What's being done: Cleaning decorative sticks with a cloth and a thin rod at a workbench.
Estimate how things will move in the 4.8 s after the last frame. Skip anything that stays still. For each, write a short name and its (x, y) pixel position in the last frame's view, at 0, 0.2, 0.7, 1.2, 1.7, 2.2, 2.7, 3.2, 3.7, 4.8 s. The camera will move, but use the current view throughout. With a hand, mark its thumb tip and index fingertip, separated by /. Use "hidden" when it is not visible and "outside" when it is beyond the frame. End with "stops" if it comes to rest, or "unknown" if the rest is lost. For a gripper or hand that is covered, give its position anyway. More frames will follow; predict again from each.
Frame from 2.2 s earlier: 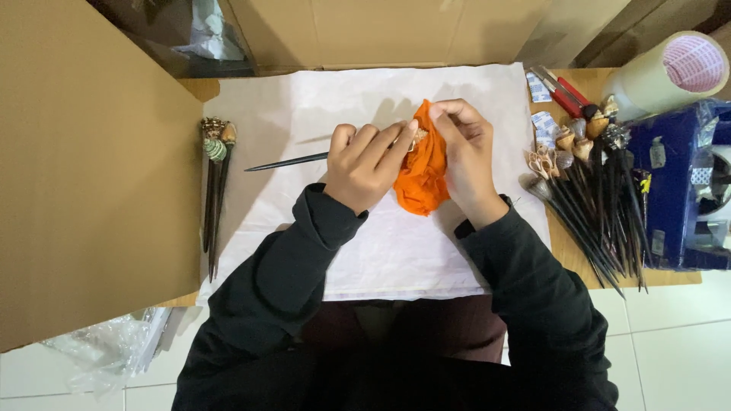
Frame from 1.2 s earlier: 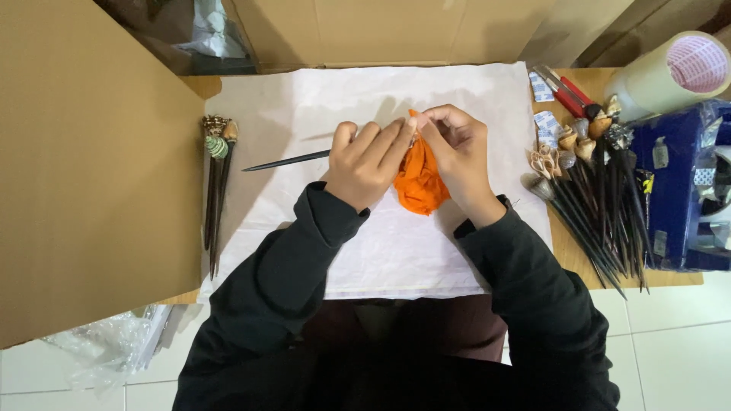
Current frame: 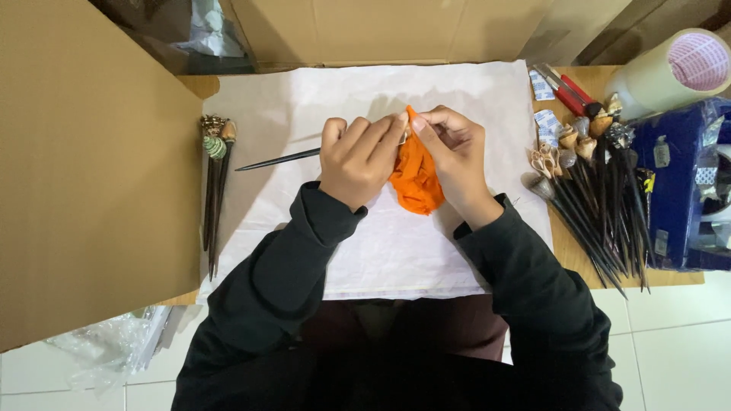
black stick with tan seashell top: (322, 151) (325, 151) (326, 153) (329, 147) (347, 146) (362, 158) (358, 159) (361, 154) (362, 144) (368, 149)
orange cloth: (416, 171) (417, 174) (414, 180) (414, 181) (423, 168) (429, 162) (416, 170) (423, 168) (425, 172) (423, 177)
left hand: (398, 122)/(408, 118) (398, 129)/(412, 121) (399, 130)/(412, 125) (404, 133)/(414, 126) (408, 129)/(412, 114) (419, 137)/(405, 115) (403, 132)/(399, 115) (414, 129)/(399, 110) (408, 143)/(406, 111) (420, 149)/(421, 119)
right hand: (412, 120)/(408, 129) (418, 119)/(418, 137) (425, 117)/(416, 141) (428, 117)/(426, 152) (446, 101)/(435, 130) (462, 101)/(449, 112) (401, 131)/(403, 119) (440, 117)/(437, 117) (448, 119)/(450, 122) (436, 144)/(437, 141)

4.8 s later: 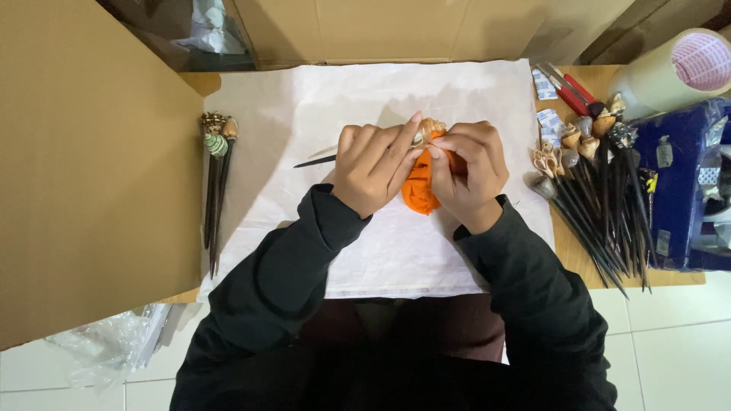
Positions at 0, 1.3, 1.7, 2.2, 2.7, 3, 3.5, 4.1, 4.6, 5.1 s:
left hand: (422, 148)/(423, 117) (418, 141)/(417, 114) (412, 138)/(409, 109) (413, 138)/(409, 110) (415, 140)/(412, 115) (415, 141)/(410, 118) (411, 139)/(411, 117) (405, 133)/(407, 116) (413, 137)/(412, 116) (401, 128)/(407, 114)
right hand: (438, 142)/(438, 139) (430, 138)/(431, 134) (431, 134)/(431, 135) (430, 130)/(429, 131) (430, 132)/(429, 131) (428, 135)/(427, 135) (435, 135)/(430, 137) (420, 142)/(419, 144) (427, 131)/(427, 132) (444, 131)/(443, 130)

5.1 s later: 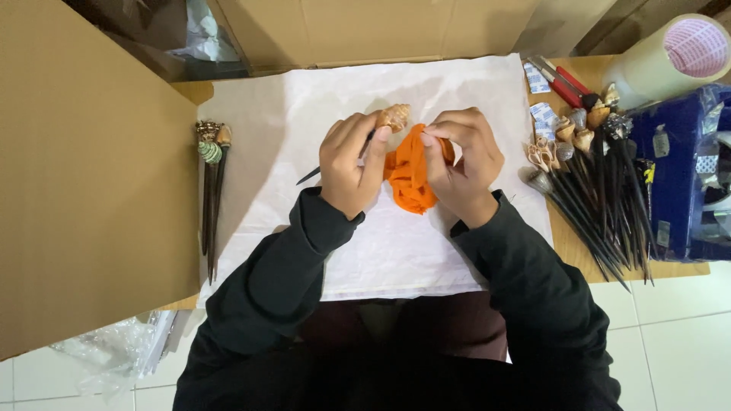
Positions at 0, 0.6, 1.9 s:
black stick with tan seashell top: (354, 148) (362, 154) (380, 142)
left hand: (385, 128)/(392, 113) (398, 130)/(407, 122) (381, 125)/(391, 103)
right hand: (429, 129)/(428, 128) (410, 130)/(415, 127) (386, 144)/(388, 136)

